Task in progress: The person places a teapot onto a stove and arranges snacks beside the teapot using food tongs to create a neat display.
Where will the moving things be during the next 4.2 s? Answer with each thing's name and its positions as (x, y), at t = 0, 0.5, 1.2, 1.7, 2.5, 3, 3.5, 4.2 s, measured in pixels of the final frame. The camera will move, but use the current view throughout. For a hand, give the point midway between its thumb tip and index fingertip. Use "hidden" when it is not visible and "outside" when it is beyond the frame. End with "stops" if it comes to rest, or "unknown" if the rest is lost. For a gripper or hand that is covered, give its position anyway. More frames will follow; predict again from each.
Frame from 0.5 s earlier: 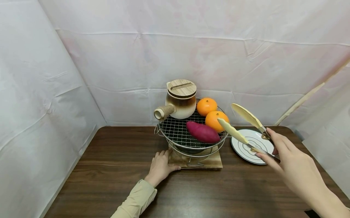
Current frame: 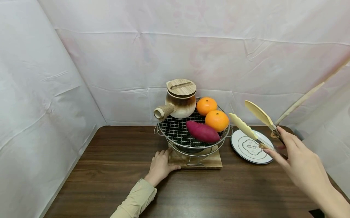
metal food tongs with cream tips: (262, 142) (268, 142) (274, 142) (279, 143) (288, 146) (291, 147) (294, 150) (296, 153)
right hand: (272, 139) (278, 137) (286, 138) (292, 140) (303, 148) (309, 149) (307, 153) (309, 160)

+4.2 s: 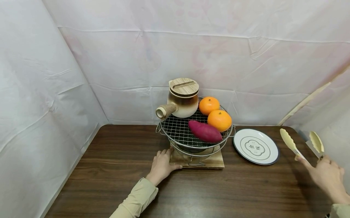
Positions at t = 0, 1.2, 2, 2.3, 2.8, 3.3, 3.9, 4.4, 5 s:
right hand: (313, 161) (312, 165) (309, 164) (310, 163) (310, 164) (311, 163) (312, 160) (296, 153) (265, 156)

